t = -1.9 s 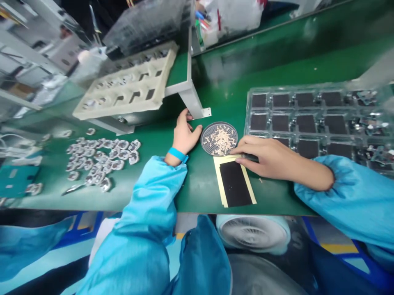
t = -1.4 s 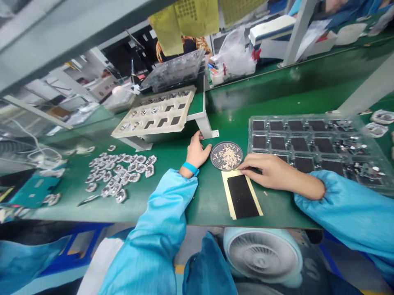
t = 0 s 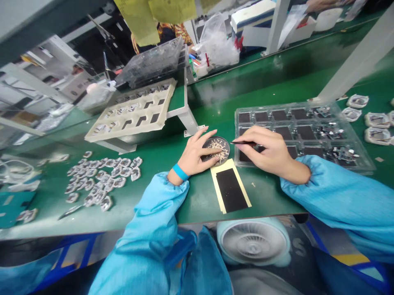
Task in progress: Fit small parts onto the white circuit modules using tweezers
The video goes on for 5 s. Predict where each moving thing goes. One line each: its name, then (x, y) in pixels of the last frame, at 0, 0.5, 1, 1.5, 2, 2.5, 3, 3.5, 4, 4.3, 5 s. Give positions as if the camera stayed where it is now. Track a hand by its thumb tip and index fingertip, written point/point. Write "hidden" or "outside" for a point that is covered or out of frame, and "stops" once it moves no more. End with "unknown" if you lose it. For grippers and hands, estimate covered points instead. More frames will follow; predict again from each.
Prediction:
black tweezers: (247, 143) (251, 137) (241, 141) stops
left hand: (218, 158)/(221, 151) (218, 158)/(221, 149) (217, 158)/(221, 149) (216, 154)/(220, 151) (216, 153)/(218, 151) (215, 151)/(219, 147) (216, 150)/(216, 150) stops

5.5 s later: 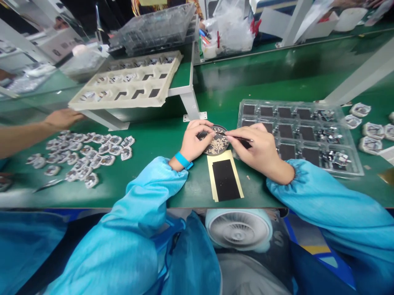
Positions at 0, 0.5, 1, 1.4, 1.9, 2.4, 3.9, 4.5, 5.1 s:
black tweezers: (236, 138) (245, 130) (247, 132) (247, 132) (243, 135) (235, 142) (244, 137) (243, 139) (243, 140)
right hand: (231, 140)/(227, 137) (240, 132)/(237, 130) (241, 133)/(238, 130) (240, 133)/(238, 130) (236, 137)/(233, 134) (231, 144)/(225, 141) (237, 137)/(234, 135) (235, 140)/(233, 139) (235, 141)/(232, 139)

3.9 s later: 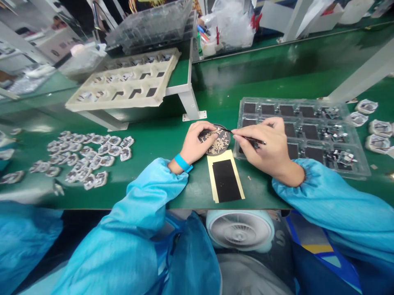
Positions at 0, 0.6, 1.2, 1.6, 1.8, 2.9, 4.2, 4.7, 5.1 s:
black tweezers: (244, 136) (243, 139) (243, 140) (242, 139) (243, 139) (237, 142) (238, 140) (235, 141) (240, 139)
left hand: (217, 135)/(216, 132) (217, 133)/(216, 134) (217, 133)/(215, 135) (217, 134)/(216, 136) (217, 134)/(216, 135) (216, 135)/(216, 137) stops
right hand: (237, 137)/(233, 134) (235, 140)/(232, 138) (235, 140)/(232, 139) (235, 140)/(231, 139) (235, 139)/(232, 138) (232, 144)/(227, 141) (232, 142)/(229, 140) (231, 142)/(227, 140) (233, 141)/(232, 139)

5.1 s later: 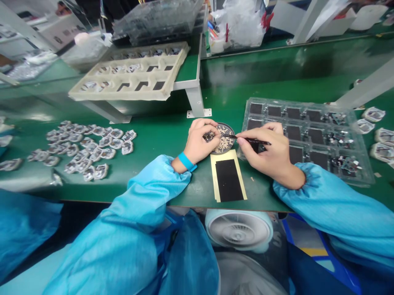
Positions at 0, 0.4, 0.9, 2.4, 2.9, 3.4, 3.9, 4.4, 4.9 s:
black tweezers: (246, 139) (245, 139) (246, 137) (247, 138) (246, 137) (242, 145) (249, 135) stops
right hand: (239, 140)/(238, 139) (239, 140)/(236, 138) (240, 138)/(237, 137) (240, 138)/(238, 136) (240, 139)/(237, 137) (235, 144)/(230, 141) (242, 135)/(240, 134) (244, 133)/(241, 131) (244, 133)/(242, 131)

